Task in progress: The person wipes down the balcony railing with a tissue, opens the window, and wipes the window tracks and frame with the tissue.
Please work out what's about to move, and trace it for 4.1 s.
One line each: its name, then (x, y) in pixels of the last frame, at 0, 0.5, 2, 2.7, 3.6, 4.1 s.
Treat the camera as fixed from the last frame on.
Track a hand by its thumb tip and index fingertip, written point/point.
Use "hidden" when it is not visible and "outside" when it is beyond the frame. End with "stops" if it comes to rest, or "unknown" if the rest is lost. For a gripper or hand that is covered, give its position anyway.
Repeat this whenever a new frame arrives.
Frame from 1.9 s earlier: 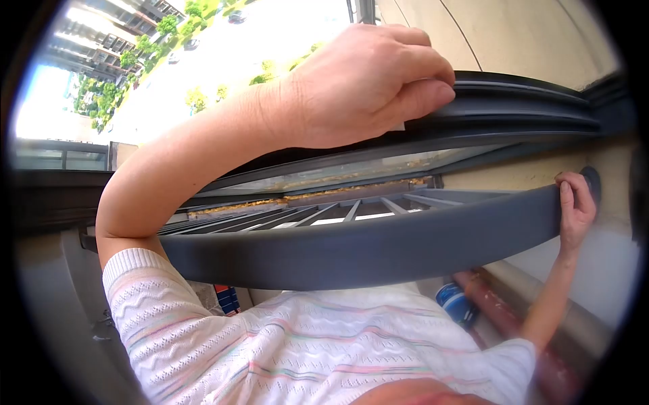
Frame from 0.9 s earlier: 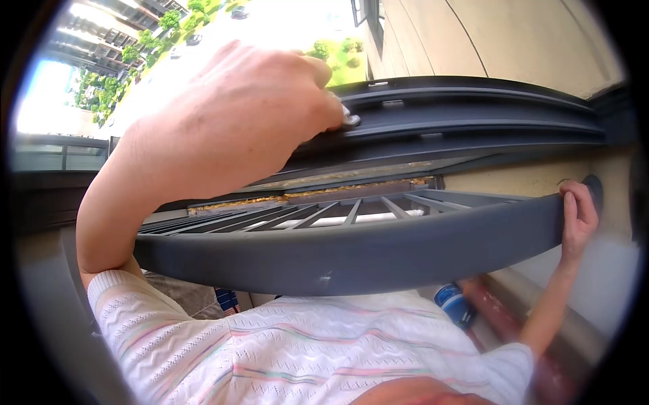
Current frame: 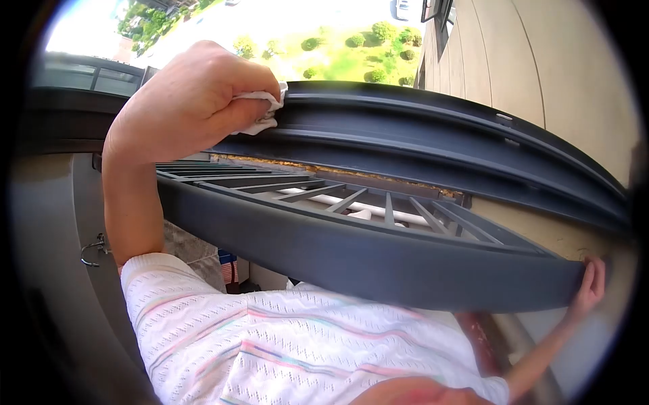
crumpled white tissue: (264, 109) (447, 20) (233, 63) (277, 27) outside (197, 103)
left hand: (261, 107)/(269, 99) outside (197, 55)/(216, 28) (243, 40)/(258, 6) (200, 5)/outside (123, 127)/(117, 117)
right hand: (591, 265)/(589, 262) (591, 265)/(589, 260) (606, 256)/(605, 249) outside/(314, 0) outside (193, 103)/(200, 99)

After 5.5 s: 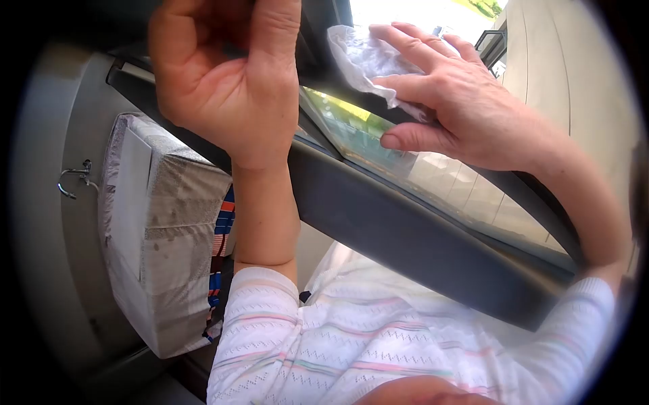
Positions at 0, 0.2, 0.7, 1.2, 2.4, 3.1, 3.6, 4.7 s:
crumpled white tissue: (367, 63) (336, 36) (354, 50) (391, 66) (615, 255) hidden (621, 283) (612, 281)
left hand: outside outside outside outside (142, 37)/(149, 13) (542, 118)/(563, 115) (422, 113)/(446, 89) (472, 147)/(505, 116)
right hand: (389, 145)/(393, 88) (364, 113)/(371, 61) (381, 128)/(380, 74) (413, 141)/(412, 90) (617, 276)/(611, 265) unknown

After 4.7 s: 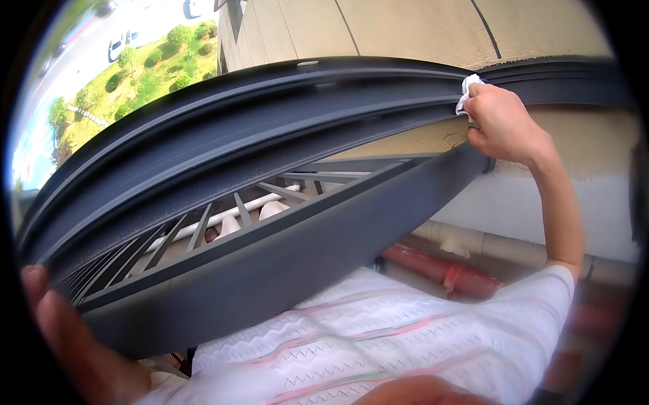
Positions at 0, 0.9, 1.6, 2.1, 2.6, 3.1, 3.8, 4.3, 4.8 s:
crumpled white tissue: (469, 95) (273, 132) (57, 250) (74, 330) (64, 307) hidden hidden (153, 129) (231, 129)
right hand: (482, 126)/(484, 122) (317, 183)/(316, 181) (47, 258)/(58, 238) (61, 334)/(50, 303) unknown

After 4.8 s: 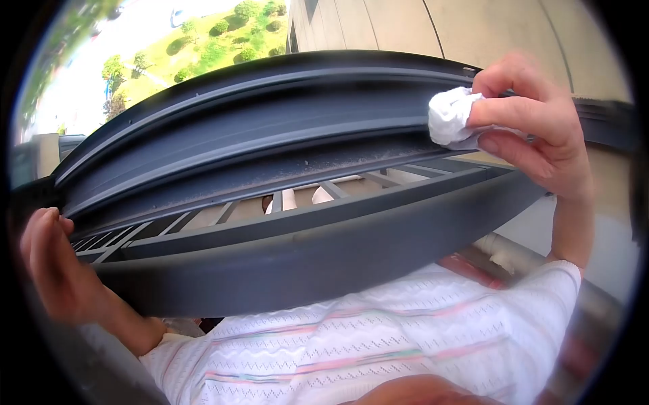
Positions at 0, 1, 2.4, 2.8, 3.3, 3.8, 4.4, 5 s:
crumpled white tissue: (455, 117) (511, 134) (538, 127) (538, 108) (511, 122) (489, 120) (441, 121) (565, 132)
left hand: (53, 229)/(47, 213) (81, 226)/(72, 211) (51, 217)/(41, 197) (35, 202)/(32, 187) (50, 203)/(46, 184) (85, 193)/(85, 181) (82, 189)/(82, 173) (67, 214)/(58, 190)
right hand: (490, 145)/(474, 123) (519, 146)/(518, 140) (555, 144)/(542, 129) (552, 125)/(542, 113) (525, 146)/(518, 129) (511, 135)/(498, 120) (487, 137)/(469, 126) (567, 136)/(566, 137)

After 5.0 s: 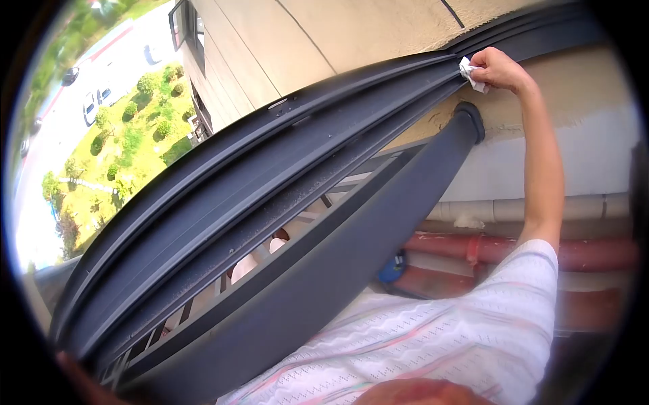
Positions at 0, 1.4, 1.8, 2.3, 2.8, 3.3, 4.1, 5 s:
crumpled white tissue: (472, 73) (198, 158) hidden hidden hidden hidden (75, 332) (224, 138)
right hand: (475, 75)/(474, 77) (193, 156)/(199, 154) unknown

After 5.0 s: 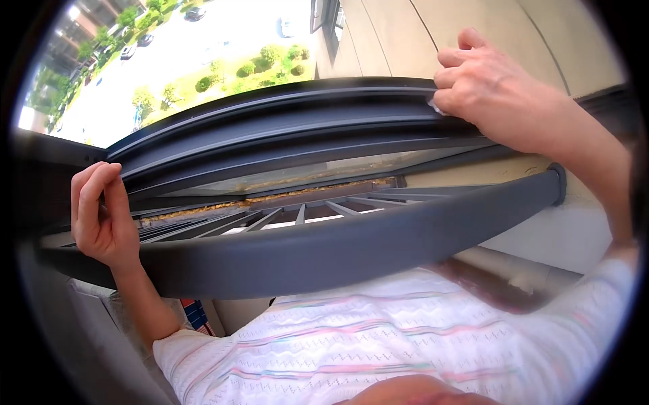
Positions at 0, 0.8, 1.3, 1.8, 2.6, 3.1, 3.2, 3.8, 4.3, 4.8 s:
crumpled white tissue: (435, 104) (517, 118) (550, 124) (559, 118) (564, 128) (565, 126) (559, 124) (539, 129) (533, 139) (561, 140)
left hand: (113, 171)/(113, 162) (113, 177)/(112, 160) (119, 173)/(120, 155) (119, 179)/(121, 160) (118, 168)/(119, 151) (119, 169)/(119, 152) (118, 167)/(120, 150) (126, 171)/(131, 152) (167, 174)/(164, 151) (170, 169)/(168, 159)
right hand: (466, 105)/(465, 111) (531, 120)/(528, 119) (557, 122)/(555, 117) (569, 113)/(566, 111) (570, 131)/(570, 126) (571, 129)/(567, 126) (562, 133)/(561, 134) (545, 140)/(545, 137) (549, 131)/(546, 127) (566, 134)/(563, 133)

